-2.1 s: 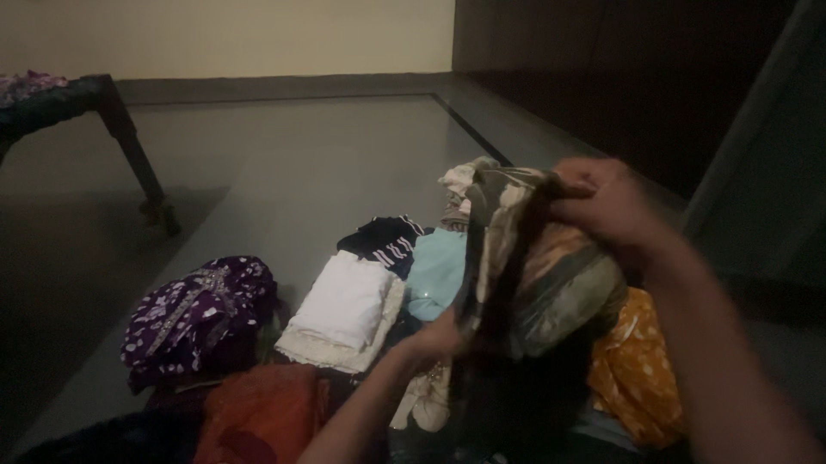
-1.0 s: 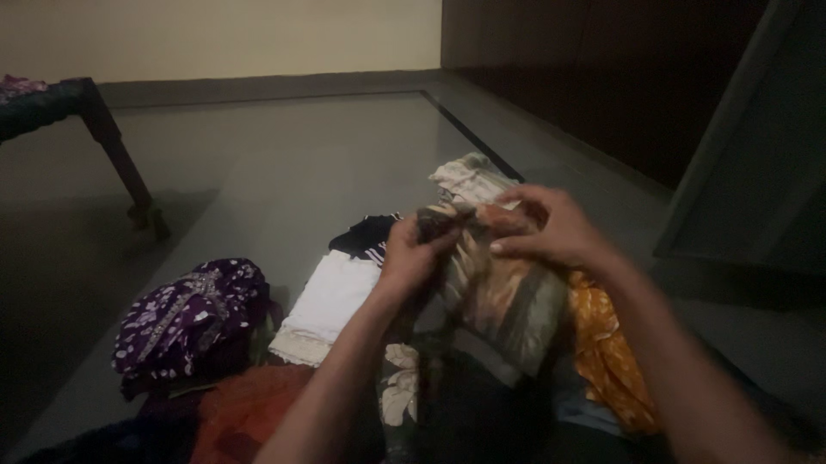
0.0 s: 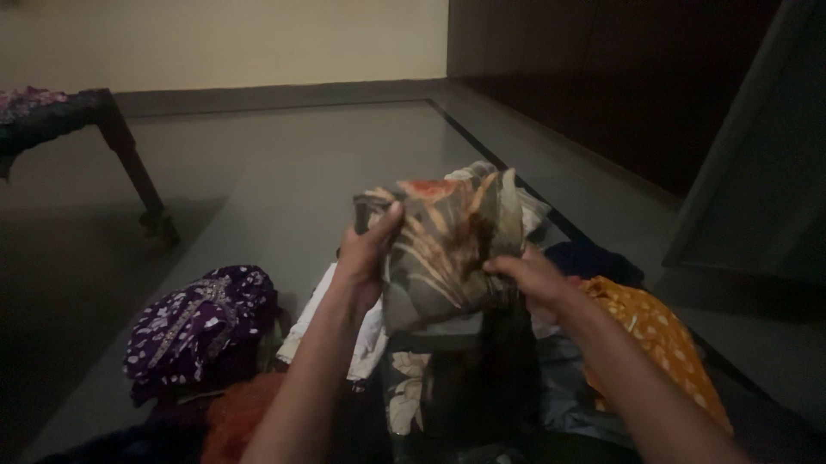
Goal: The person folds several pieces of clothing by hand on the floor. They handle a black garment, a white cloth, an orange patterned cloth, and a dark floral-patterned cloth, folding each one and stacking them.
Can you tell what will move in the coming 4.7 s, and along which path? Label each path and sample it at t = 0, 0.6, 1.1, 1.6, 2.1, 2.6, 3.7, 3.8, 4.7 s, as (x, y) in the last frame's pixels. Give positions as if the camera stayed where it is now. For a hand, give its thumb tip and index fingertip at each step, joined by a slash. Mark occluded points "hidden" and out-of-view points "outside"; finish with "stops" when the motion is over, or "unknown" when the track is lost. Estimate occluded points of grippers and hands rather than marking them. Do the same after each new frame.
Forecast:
dark olive cloth with orange and cream leaf print: (452, 271) (471, 282) (465, 316) (466, 336) (459, 320) (451, 305) (462, 297) (464, 300) (466, 318)
left hand: (397, 213)/(399, 212) (441, 277)/(441, 268) (434, 256)/(432, 254) (445, 285)/(424, 255) (432, 253)/(406, 214) (429, 239)/(407, 197) (433, 240)/(423, 197) (433, 247)/(424, 204) (465, 248)/(463, 221)
right hand: (488, 265)/(482, 249) (506, 248)/(500, 237) (500, 254)/(502, 243) (518, 248)/(507, 259) (503, 262)/(507, 216) (518, 264)/(515, 215) (529, 249)/(519, 222) (533, 241)/(526, 227) (497, 275)/(489, 220)

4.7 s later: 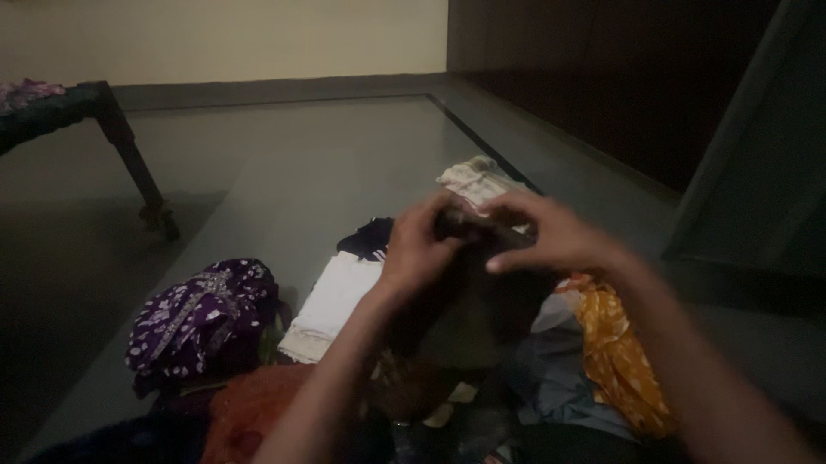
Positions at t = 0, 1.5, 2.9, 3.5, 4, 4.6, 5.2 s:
dark olive cloth with orange and cream leaf print: (465, 309) (434, 355) (466, 355) (425, 320) (444, 315) (449, 380) (455, 377)
left hand: (464, 240)/(463, 212) (449, 284)/(434, 269) (432, 302)/(436, 295) (402, 286)/(410, 266) (402, 276)/(410, 262) (414, 433)/(416, 415) (456, 440)/(456, 398)
right hand: (496, 266)/(489, 211) (439, 341)/(444, 283) (479, 332)/(461, 308) (465, 327)/(452, 274) (482, 278)/(467, 268) (516, 417)/(502, 400) (488, 403)/(499, 384)

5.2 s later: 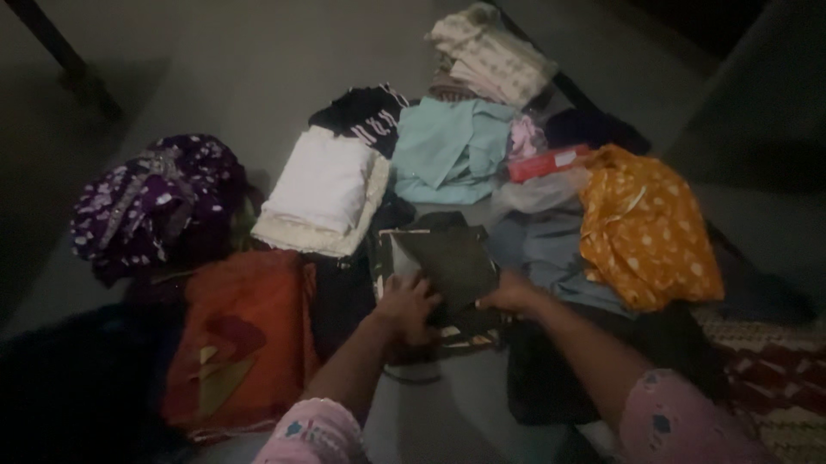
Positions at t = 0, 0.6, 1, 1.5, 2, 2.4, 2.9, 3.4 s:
dark olive cloth with orange and cream leaf print: (439, 273) (442, 273) (436, 266) (435, 271) (434, 266) (433, 266) (433, 261) (433, 211)
left hand: (439, 336)/(440, 294) (419, 289)/(383, 252) (412, 281)/(387, 258) (415, 288)/(388, 262) (406, 288)/(387, 260) (412, 288)/(367, 277) (401, 262)/(418, 290) (403, 229)/(384, 221)
right hand: (473, 298)/(485, 279) (469, 281)/(476, 281) (466, 281)/(473, 247) (469, 282)/(475, 265) (473, 285)/(487, 264) (477, 288)/(474, 279) (460, 250)/(456, 255) (472, 220)/(476, 204)

